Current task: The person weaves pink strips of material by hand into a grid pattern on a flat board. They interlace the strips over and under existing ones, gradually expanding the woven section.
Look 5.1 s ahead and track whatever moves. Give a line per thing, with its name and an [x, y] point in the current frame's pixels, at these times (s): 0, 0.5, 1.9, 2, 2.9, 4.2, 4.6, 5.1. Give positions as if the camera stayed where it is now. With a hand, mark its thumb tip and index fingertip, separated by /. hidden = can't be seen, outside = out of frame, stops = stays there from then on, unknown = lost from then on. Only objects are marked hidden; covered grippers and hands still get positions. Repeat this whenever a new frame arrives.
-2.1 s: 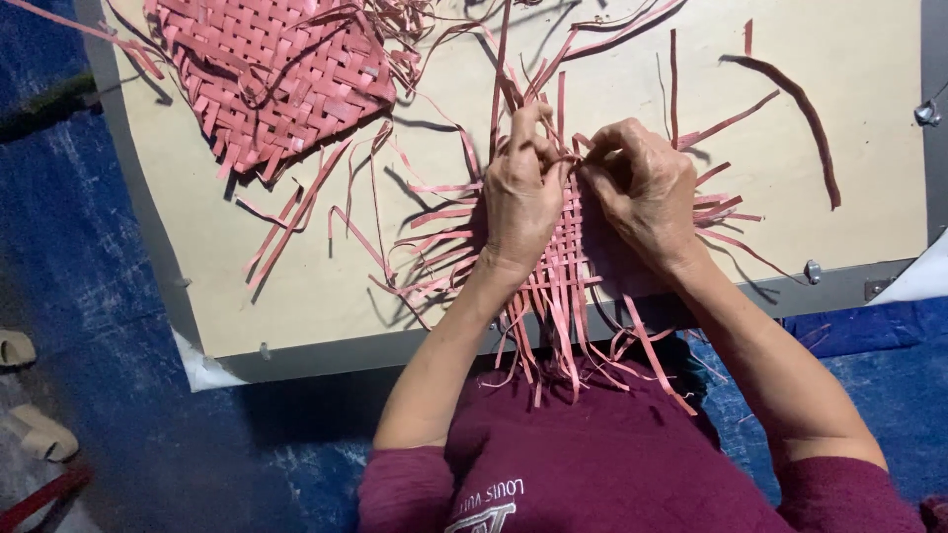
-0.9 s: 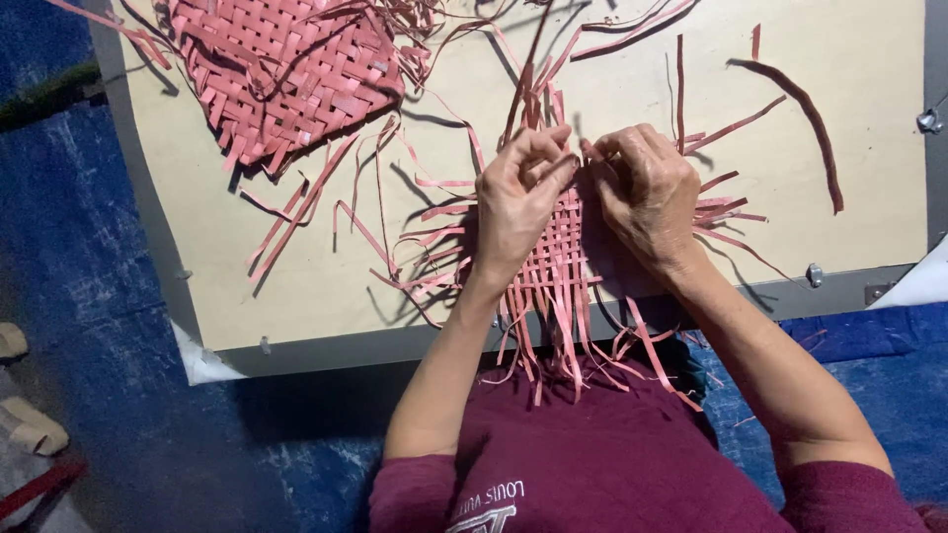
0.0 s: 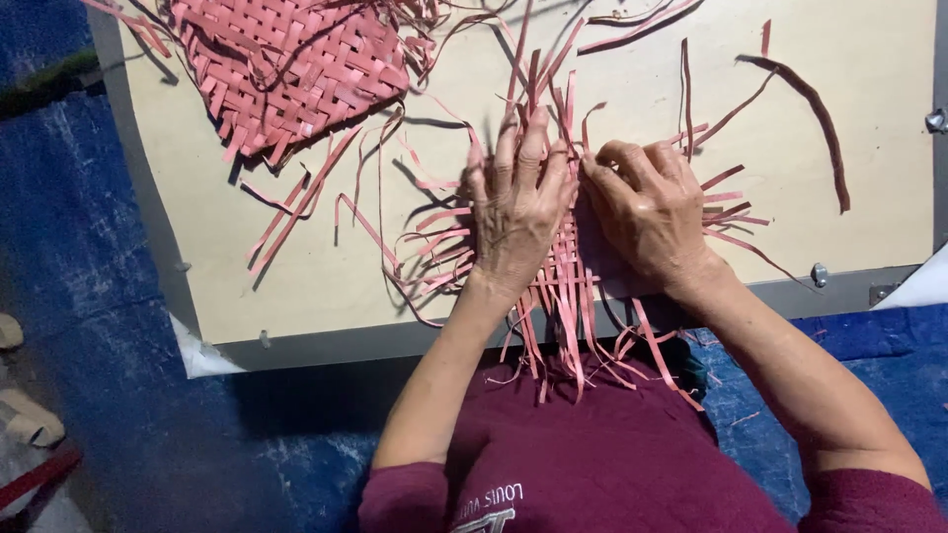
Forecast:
left hand: [569, 178]/[557, 148] [578, 184]/[564, 180] [576, 179]/[570, 162] [574, 177]/[569, 160] [550, 168]/[551, 167] [538, 181]/[544, 172] [571, 178]/[567, 159] [555, 126]/[552, 106]
right hand: [584, 169]/[584, 163] [587, 169]/[587, 170] [619, 234]/[605, 204] [612, 241]/[605, 208] [610, 202]/[568, 158] [579, 193]/[575, 168] [585, 174]/[585, 174] [579, 165]/[596, 182]

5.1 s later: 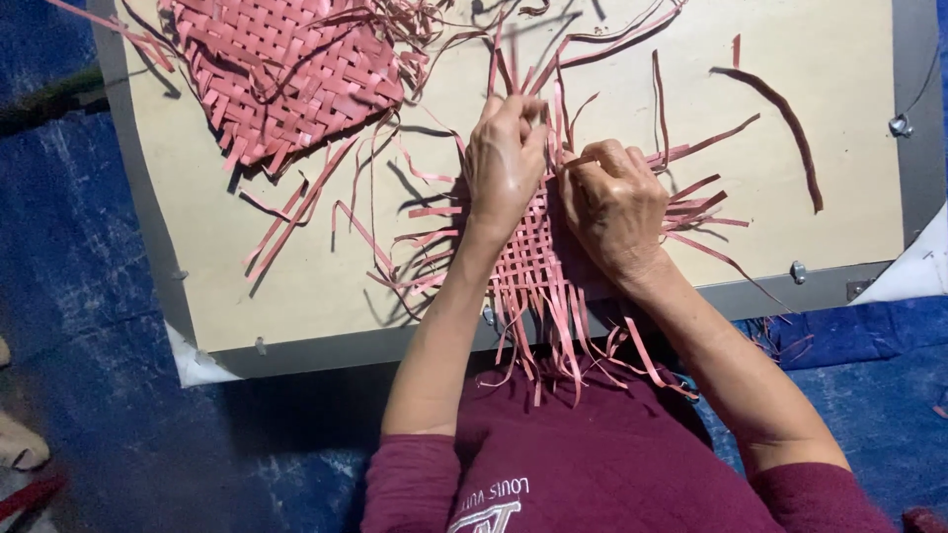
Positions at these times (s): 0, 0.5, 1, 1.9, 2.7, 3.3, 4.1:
left hand: [540, 127]/[537, 109] [547, 143]/[551, 113] [538, 154]/[539, 152] [555, 190]/[557, 186] [539, 161]/[541, 149] [525, 160]/[527, 151] [520, 173]/[515, 177]
right hand: [563, 160]/[580, 177] [561, 160]/[578, 173] [560, 161]/[576, 174] [573, 166]/[578, 165] [557, 165]/[573, 153] [574, 176]/[574, 159] [577, 186]/[570, 163]

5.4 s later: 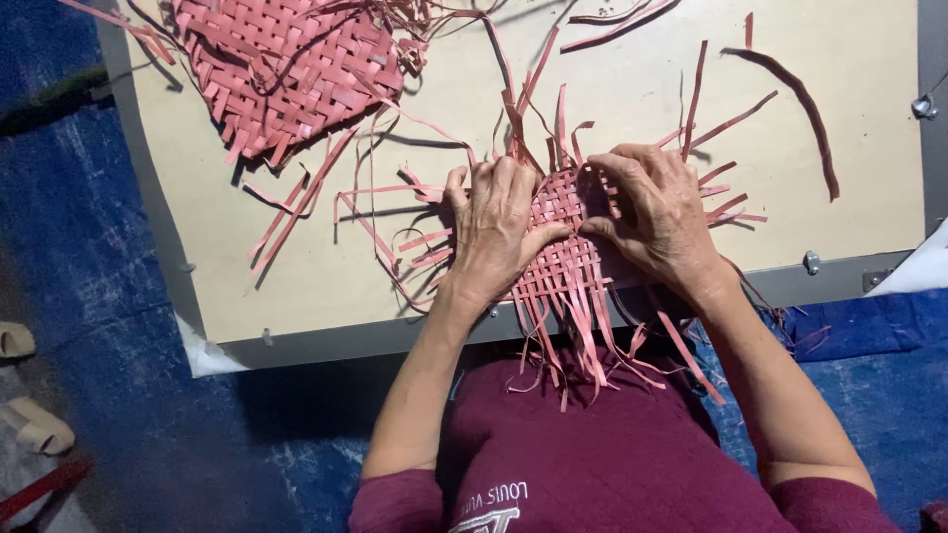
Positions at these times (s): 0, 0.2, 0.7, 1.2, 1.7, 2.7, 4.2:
left hand: [572, 233]/[537, 190] [568, 232]/[540, 178] [569, 230]/[544, 178] [575, 219]/[554, 161] [581, 212]/[581, 144] [577, 212]/[565, 146] [517, 179]/[535, 165]
right hand: [580, 226]/[588, 156] [583, 223]/[589, 149] [579, 222]/[585, 169] [688, 250]/[686, 219] [641, 287]/[640, 250] [612, 238]/[624, 180] [598, 211]/[603, 142]

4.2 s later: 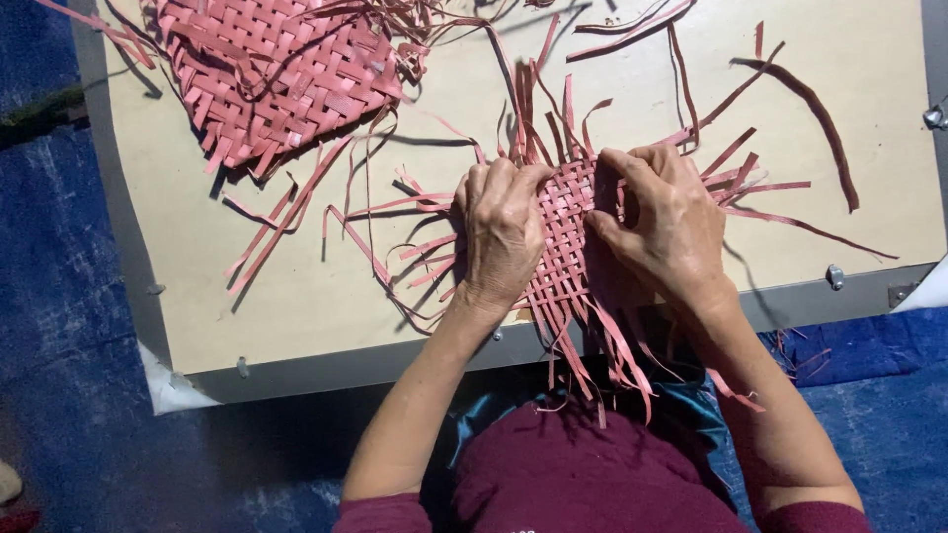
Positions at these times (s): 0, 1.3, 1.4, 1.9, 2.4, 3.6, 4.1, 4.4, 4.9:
left hand: [525, 194]/[543, 180] [514, 200]/[544, 171] [517, 199]/[546, 173] [529, 209]/[549, 194] [496, 168]/[502, 146] [535, 161]/[551, 149] [547, 171]/[549, 170] [537, 185]/[562, 176] [520, 180]/[560, 152]
right hand: [606, 225]/[611, 157] [564, 139]/[568, 132] [575, 144]/[574, 137] [590, 174]/[584, 169] [568, 185]/[568, 179] [561, 178]/[573, 168] [567, 171]/[578, 160] [562, 176]/[568, 170] [565, 170]/[567, 160]

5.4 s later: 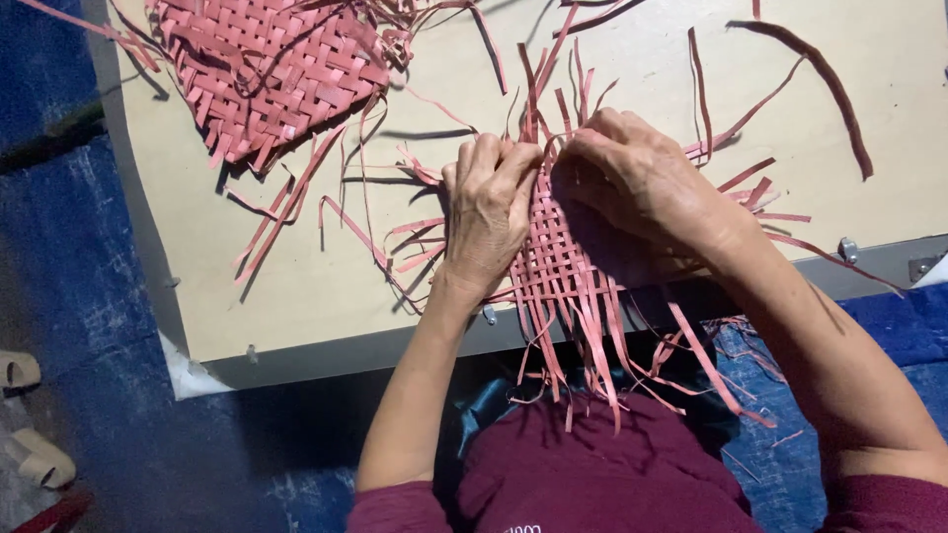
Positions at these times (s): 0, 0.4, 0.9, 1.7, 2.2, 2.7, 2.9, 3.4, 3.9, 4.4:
small pink weaving with long loose strip ends: [551, 238] [554, 241] [572, 232] [569, 246] [569, 247] [583, 248] [587, 246] [592, 241] [584, 245] [576, 250]
left hand: [528, 166]/[538, 162] [528, 183]/[537, 177] [491, 185]/[517, 151] [549, 191]/[541, 182] [546, 192]/[535, 193] [537, 196]/[548, 176] [598, 213]/[620, 183] [632, 214]/[651, 164] [632, 219]/[648, 166] [582, 250]/[599, 218]
right hand: [593, 182]/[574, 162] [605, 180]/[564, 160] [667, 121]/[664, 90] [567, 156]/[581, 158] [597, 143]/[603, 159] [722, 121]/[733, 78] [699, 217]/[696, 208] [679, 246]/[664, 220] [658, 250]/[641, 219] [621, 228]/[607, 220]

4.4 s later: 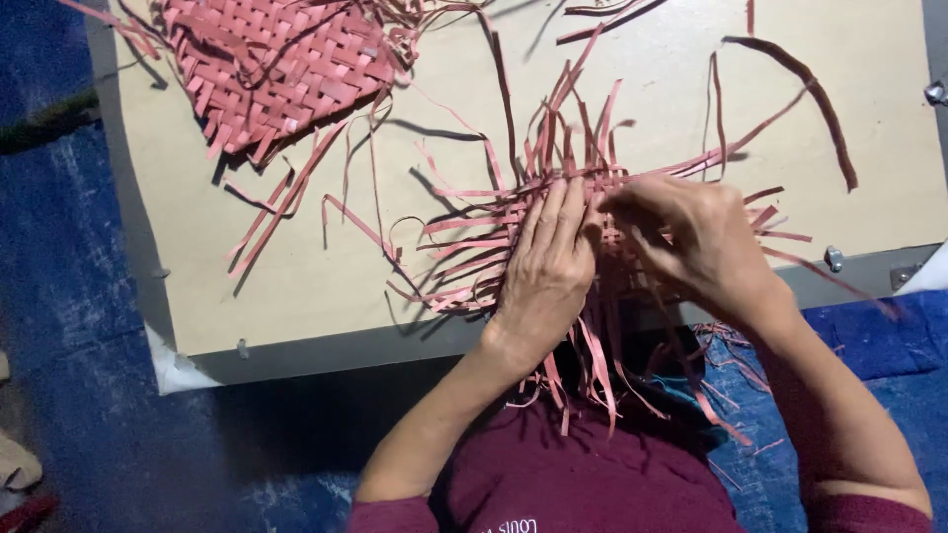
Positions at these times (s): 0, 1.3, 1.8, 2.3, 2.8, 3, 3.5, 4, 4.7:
small pink weaving with long loose strip ends: [570, 240] [551, 244] [549, 243] stops
left hand: [576, 241]/[593, 209] [546, 141]/[546, 133] [512, 147]/[532, 121] [549, 126]/[529, 132] [515, 126]/[468, 72] [513, 119]/[511, 70] [539, 119]/[535, 119] [520, 179]/[527, 172] [537, 185]/[530, 159]
right hand: [615, 218]/[602, 209] [556, 178]/[553, 180] [558, 180]/[563, 185] [559, 177]/[545, 162] [560, 178]/[560, 179] [558, 178]/[560, 179] [558, 175]/[562, 178] [554, 153]/[561, 153] [561, 182]/[543, 158]

